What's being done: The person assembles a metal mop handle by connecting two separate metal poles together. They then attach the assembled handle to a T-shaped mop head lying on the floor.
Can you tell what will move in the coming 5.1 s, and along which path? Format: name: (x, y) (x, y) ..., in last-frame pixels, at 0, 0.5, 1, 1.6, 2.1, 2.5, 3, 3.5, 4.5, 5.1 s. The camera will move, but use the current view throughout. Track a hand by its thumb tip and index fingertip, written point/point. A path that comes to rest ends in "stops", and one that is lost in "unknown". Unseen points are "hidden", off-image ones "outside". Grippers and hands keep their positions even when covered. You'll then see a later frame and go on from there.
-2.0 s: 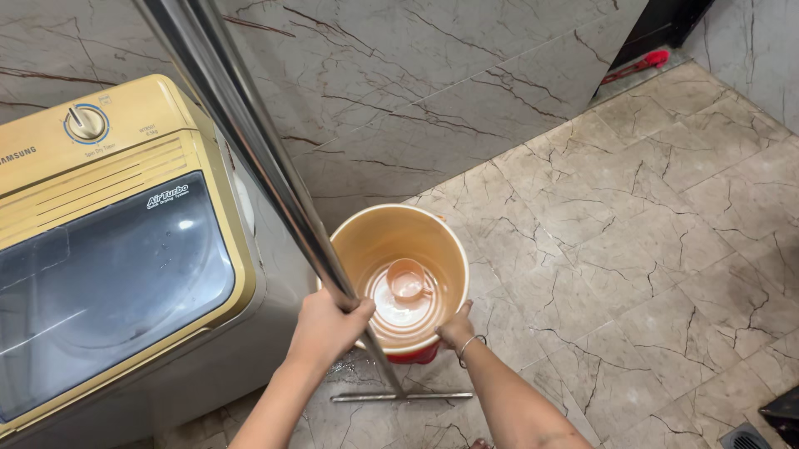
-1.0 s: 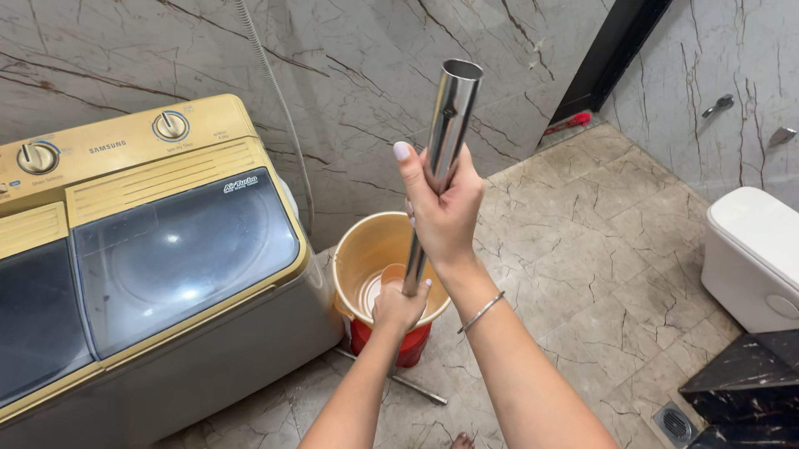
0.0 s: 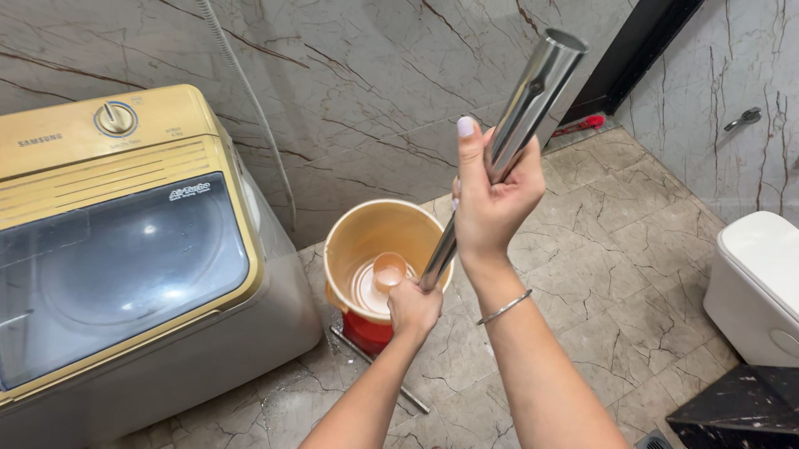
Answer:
metal floor squeegee mop with long handle: (439, 258) (483, 224) (526, 158) (511, 117) (538, 134) (515, 139) (554, 130) (566, 125) (569, 106) (535, 116)
pale orange plastic bucket: (387, 262) (439, 218) (485, 180) (486, 199) (466, 213) (466, 208) (481, 186) (487, 181) (504, 174) (501, 183)
red plastic stool: (366, 332) (414, 276) (445, 213) (476, 180) (476, 180) (476, 180) (521, 159) (517, 141) (548, 131) (460, 246)
left hand: (436, 283)/(436, 297) (476, 248)/(475, 260) (514, 201)/(503, 204) (509, 145)/(500, 157) (531, 163)/(514, 169) (524, 175)/(507, 184) (536, 188)/(513, 207) (531, 188)/(520, 196) (539, 170)/(525, 171) (463, 190)/(462, 183)
right hand: (470, 127)/(482, 154) (519, 103)/(531, 128) (571, 29)/(581, 49) (493, 192)/(499, 185) (481, 236)/(482, 230) (481, 208)/(483, 206) outside/(619, 16) outside/(642, 7) outside outside/(656, 5)

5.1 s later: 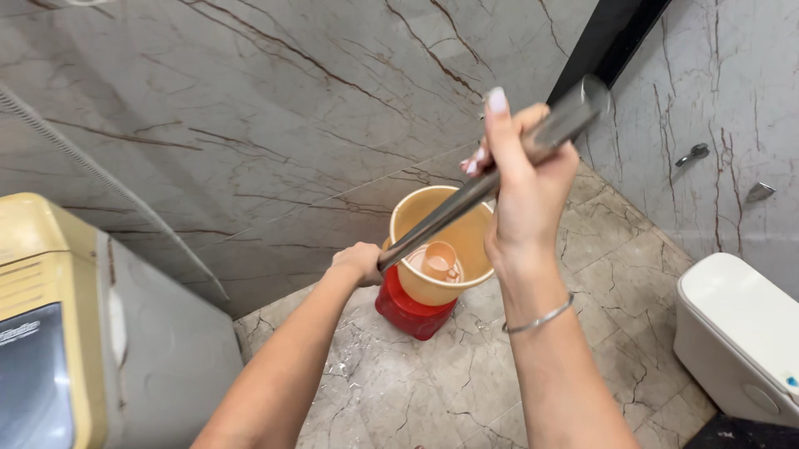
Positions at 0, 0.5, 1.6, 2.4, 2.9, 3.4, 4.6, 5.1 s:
metal floor squeegee mop with long handle: (431, 224) (361, 394) outside outside outside outside outside outside
left hand: (380, 283)/(382, 271) (378, 383)/(374, 375) outside outside outside outside outside outside
right hand: (501, 100)/(510, 148) (444, 412)/outside outside outside unknown

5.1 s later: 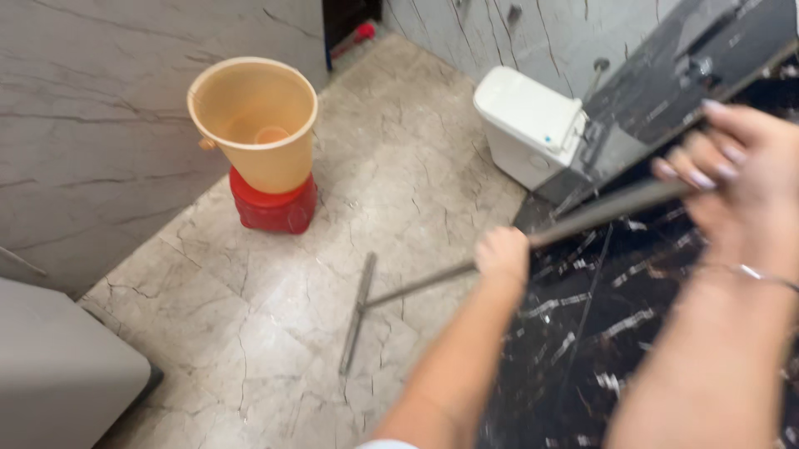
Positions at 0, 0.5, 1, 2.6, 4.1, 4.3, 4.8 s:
metal floor squeegee mop with long handle: (506, 253) (508, 249) (304, 284) (549, 261) (605, 266) (679, 238) (626, 140)
left hand: (510, 243)/(511, 245) (532, 252)/(523, 242) (348, 294)/(326, 288) (557, 273)/(544, 267) outside outside outside
right hand: (709, 102)/(739, 147) (715, 119)/(742, 164) (346, 80)/(391, 153) outside outside outside outside

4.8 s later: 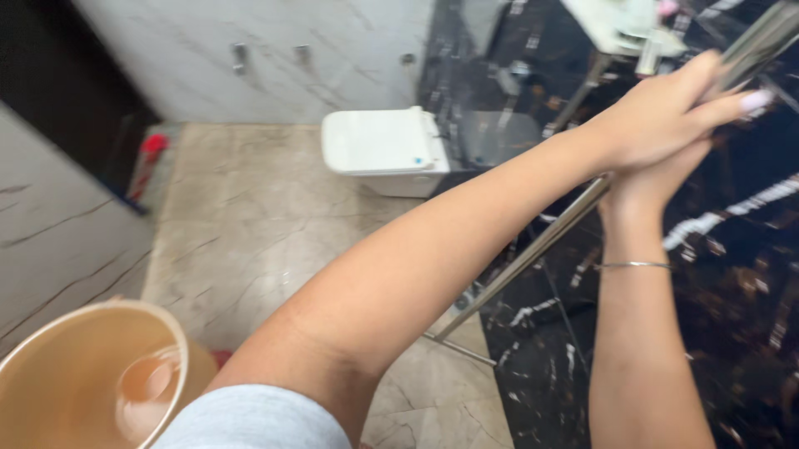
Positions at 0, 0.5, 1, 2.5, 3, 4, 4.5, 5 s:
metal floor squeegee mop with long handle: (549, 237) (247, 387) outside outside outside outside outside (381, 386)
left hand: (745, 105)/(709, 93) (323, 111)/(297, 113) unknown
right hand: (683, 94)/(667, 87) (202, 168)/(204, 195) outside outside outside outside outside unknown

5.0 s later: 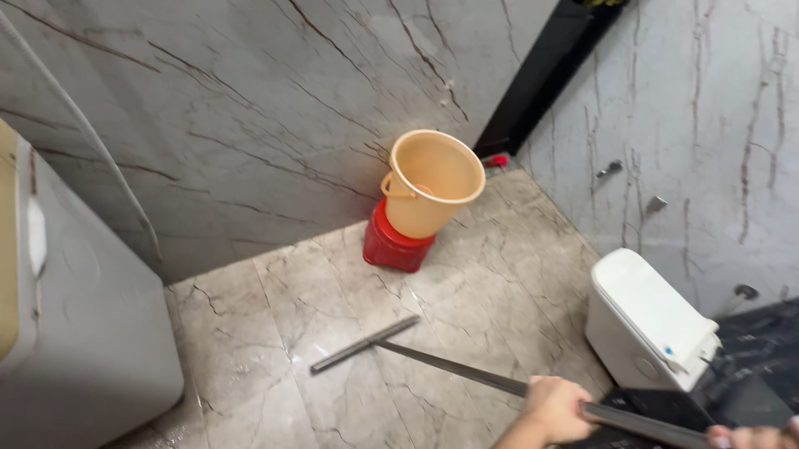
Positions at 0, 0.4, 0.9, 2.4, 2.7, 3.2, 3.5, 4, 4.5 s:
metal floor squeegee mop with long handle: (518, 389) outside (417, 365) (262, 260) (283, 285) (252, 213) (250, 195) (213, 286) (249, 362)
left hand: (592, 423)/(579, 421) outside (461, 391)/(457, 376) (228, 159)/(219, 185) (241, 201)/(236, 227) (237, 94)/(248, 138) (242, 80)/(252, 141) (157, 247)/(205, 283) (207, 393)/(271, 406)

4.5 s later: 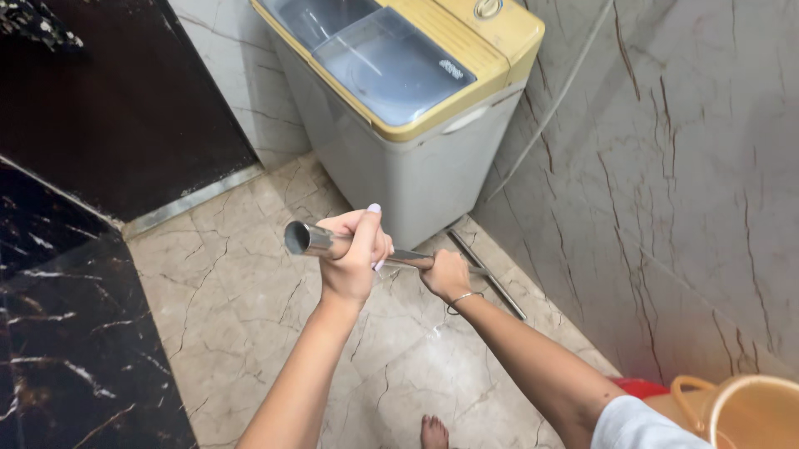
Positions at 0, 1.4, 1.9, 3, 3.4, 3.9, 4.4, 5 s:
metal floor squeegee mop with long handle: (412, 259) (474, 317) (523, 370) outside outside outside outside outside
left hand: (374, 207)/(372, 254) (467, 277)/(461, 334) (534, 377)/(539, 426) unknown
right hand: (424, 268)/(434, 269) (475, 320)/(490, 309) (515, 357)/(511, 344) outside outside (554, 444)/(574, 432) outside outside

